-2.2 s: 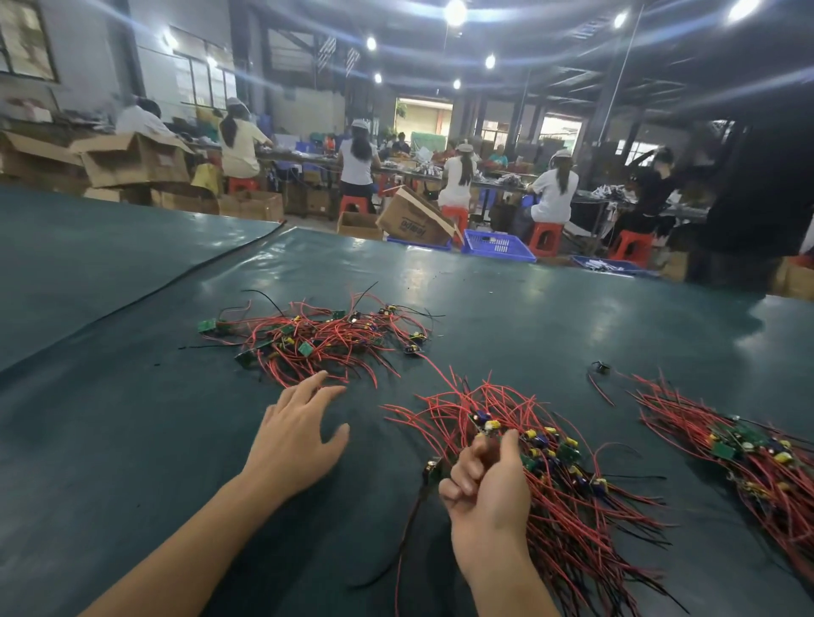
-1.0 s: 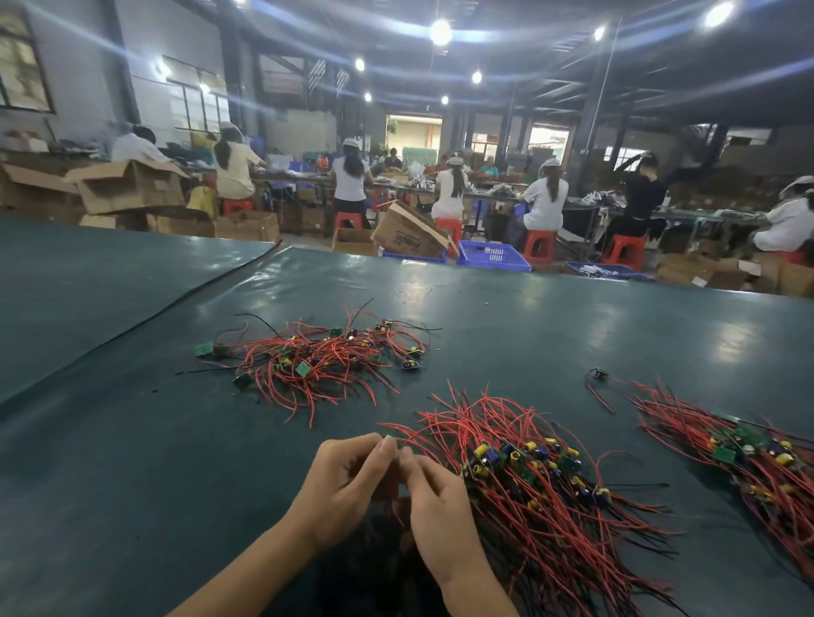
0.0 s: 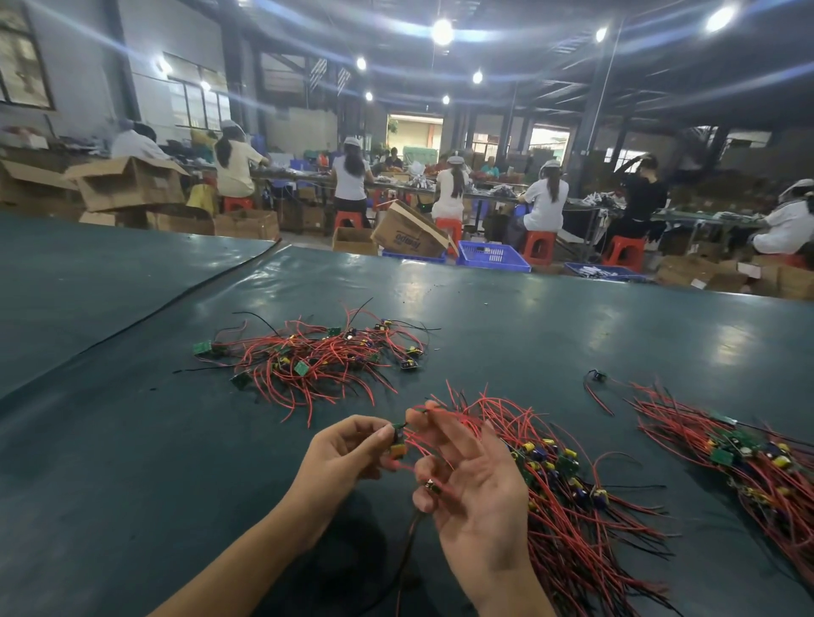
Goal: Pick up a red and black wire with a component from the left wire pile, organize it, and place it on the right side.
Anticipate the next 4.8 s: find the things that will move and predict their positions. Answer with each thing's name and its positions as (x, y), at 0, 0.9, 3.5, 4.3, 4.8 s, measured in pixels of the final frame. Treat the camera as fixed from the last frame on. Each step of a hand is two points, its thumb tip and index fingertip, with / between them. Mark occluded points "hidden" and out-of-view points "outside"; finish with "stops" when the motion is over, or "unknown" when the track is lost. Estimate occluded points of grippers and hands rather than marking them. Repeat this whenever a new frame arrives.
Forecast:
red and black wire with small circuit board: (398, 440) (404, 451) (411, 451) (387, 446) (399, 458)
left hand: (391, 434)/(394, 434) (387, 424)/(415, 442) (431, 448)/(436, 497) (397, 428)/(393, 485) (412, 437)/(389, 494)
right hand: (478, 422)/(417, 411) (418, 438)/(405, 452) (424, 434)/(414, 460) (446, 419)/(432, 435) (502, 414)/(482, 415)

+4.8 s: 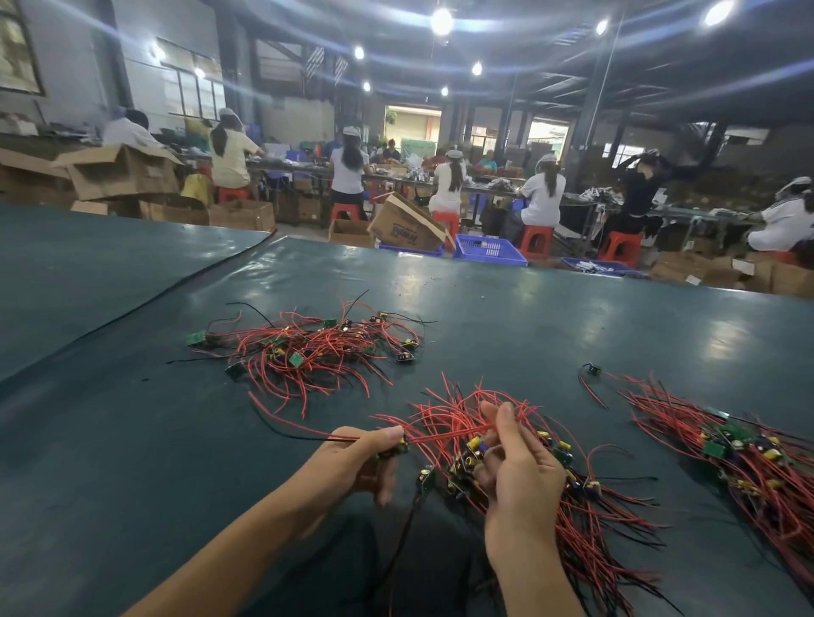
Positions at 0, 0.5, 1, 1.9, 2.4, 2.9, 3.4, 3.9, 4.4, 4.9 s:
red and black wire with small circuit board: (394, 448) (390, 471) (424, 432) (436, 472) stops
red and black wire with small circuit board: hidden hidden hidden hidden (315, 395) (392, 459) (407, 452) (389, 425) (371, 417) (412, 436)
left hand: (408, 427)/(384, 484) (409, 457)/(375, 495) (399, 427)/(421, 461) (336, 423)/(312, 392) (332, 410)/(334, 405) (414, 463)/(424, 442) (400, 448)/(362, 482) (388, 421)/(395, 436) (372, 400)/(374, 422) (407, 438)/(393, 462)
right hand: (498, 406)/(478, 406) (431, 415)/(402, 439) (420, 431)/(421, 433) (406, 444)/(400, 439) (397, 450)/(388, 448) (392, 460)/(386, 473) (447, 418)/(421, 441) (454, 413)/(426, 427) (417, 436)/(409, 416) (416, 421)/(394, 437)

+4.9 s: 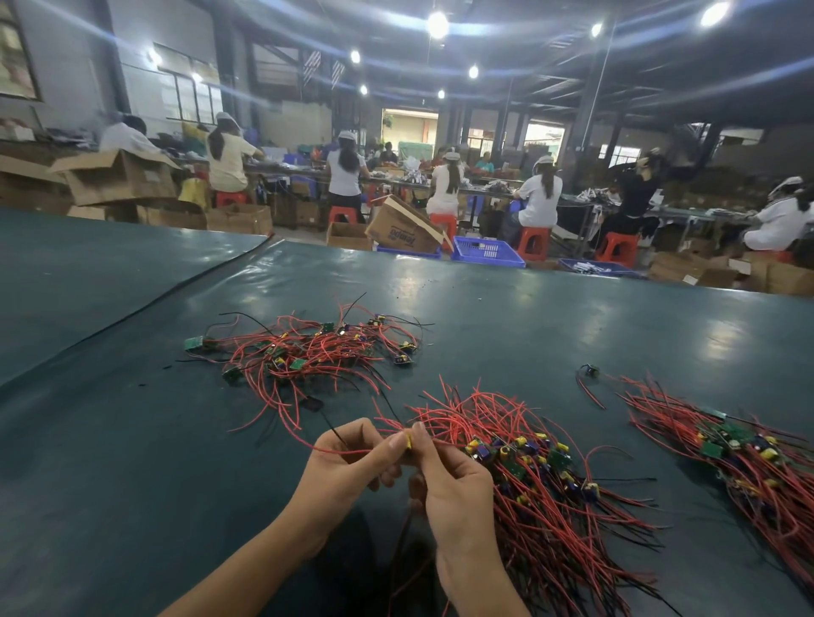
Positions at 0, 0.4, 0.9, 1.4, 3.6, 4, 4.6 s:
red and black wire with small circuit board: (408, 439) (406, 440) (385, 453) (395, 453) (407, 450) (399, 443) (375, 448)
left hand: (403, 441)/(389, 465) (405, 438)/(414, 470) (396, 434)/(379, 482) (403, 436)/(394, 482) unknown
right hand: (412, 424)/(390, 440) (407, 432)/(385, 457) (480, 411)/(459, 412) (451, 416)/(433, 418) (415, 428)/(392, 444) (403, 432)/(382, 447) (398, 433)/(371, 446)

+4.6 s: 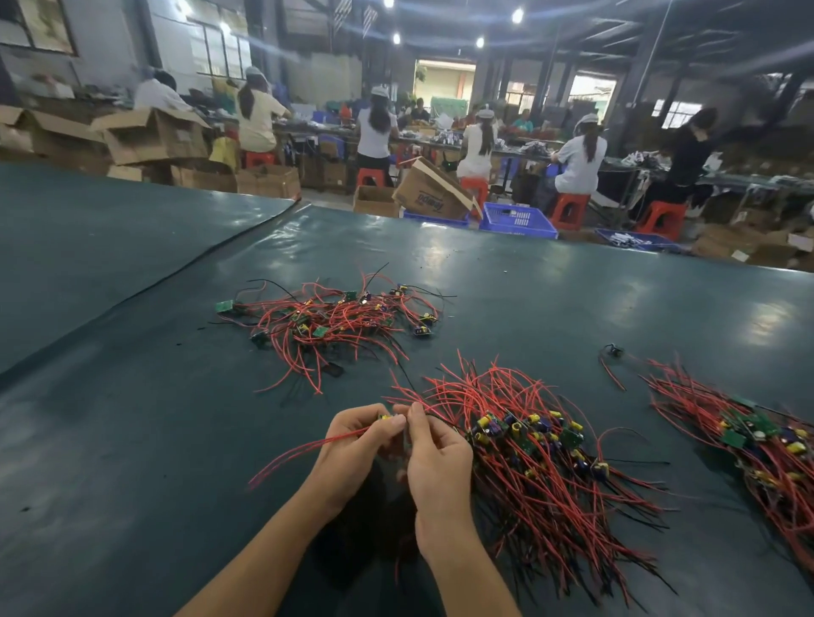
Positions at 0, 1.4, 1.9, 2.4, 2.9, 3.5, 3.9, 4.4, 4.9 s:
red and black wire with small circuit board: (388, 417) (388, 420) (460, 425) (451, 394) hidden hidden hidden hidden hidden
red and black wire with small circuit board: hidden hidden hidden hidden (310, 332) (334, 339) (390, 386) (421, 400) (401, 395)
left hand: (407, 416)/(400, 443) (391, 415)/(371, 443) (474, 435)/(468, 453) (437, 383)/(439, 386) (330, 366)/(320, 327) (330, 339)/(338, 361) (412, 414)/(422, 410) (418, 418)/(422, 445) (399, 392)/(394, 394)
right hand: (411, 404)/(384, 415) (484, 391)/(464, 385) (544, 327)/(556, 300) (460, 381)/(459, 372) (424, 418)/(423, 401) (420, 416)/(418, 403) (399, 431)/(414, 394) (435, 412)/(431, 389) (450, 409)/(434, 397)

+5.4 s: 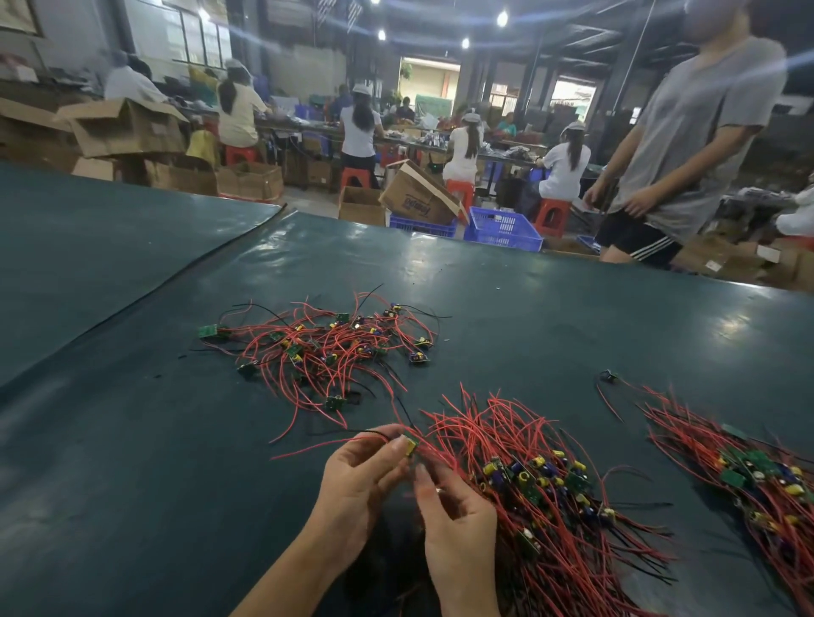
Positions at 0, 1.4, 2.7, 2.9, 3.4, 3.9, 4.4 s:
red and black wire with small circuit board: (408, 447) (415, 459) (361, 422) (396, 481) (417, 450) (404, 456) (389, 444)
left hand: (410, 450)/(408, 437) (436, 455)/(423, 487) (362, 404)/(373, 432) (408, 445)/(397, 500) (447, 482)/(432, 486) (431, 453)/(424, 476) (407, 436)/(404, 475)
right hand: (411, 469)/(408, 452) (440, 444)/(419, 447) (504, 452)/(420, 457) (431, 450)/(393, 466) (442, 452)/(420, 456) (427, 455)/(405, 474) (501, 437)/(479, 435)

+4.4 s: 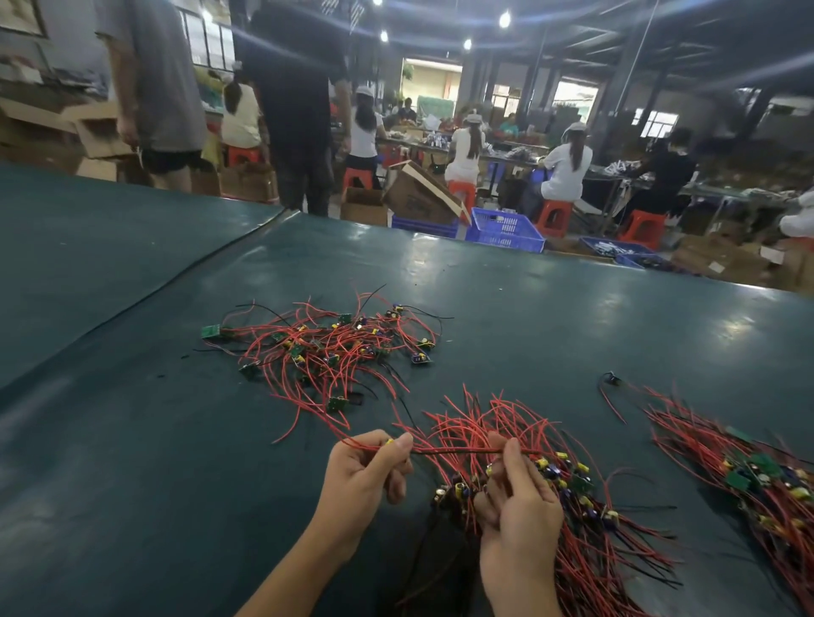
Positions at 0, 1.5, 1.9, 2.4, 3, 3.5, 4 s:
red and black wire with small circuit board: (392, 445) (399, 480) (436, 474) hidden hidden hidden hidden
red and black wire with small circuit board: (336, 403) (336, 403) (336, 403) (344, 401) (371, 425) (424, 476) (423, 474)
left hand: (410, 438)/(407, 476) (422, 505)/(407, 522) (435, 468)/(428, 478) (347, 406)/(345, 385) (364, 416)/(361, 405) (426, 470)/(417, 448) (415, 465)/(402, 423)
right hand: (505, 440)/(482, 437) (472, 447)/(441, 454) (463, 456)/(437, 461) (401, 473)/(389, 473) (407, 469)/(394, 465) (421, 464)/(414, 462) (427, 464)/(424, 469)

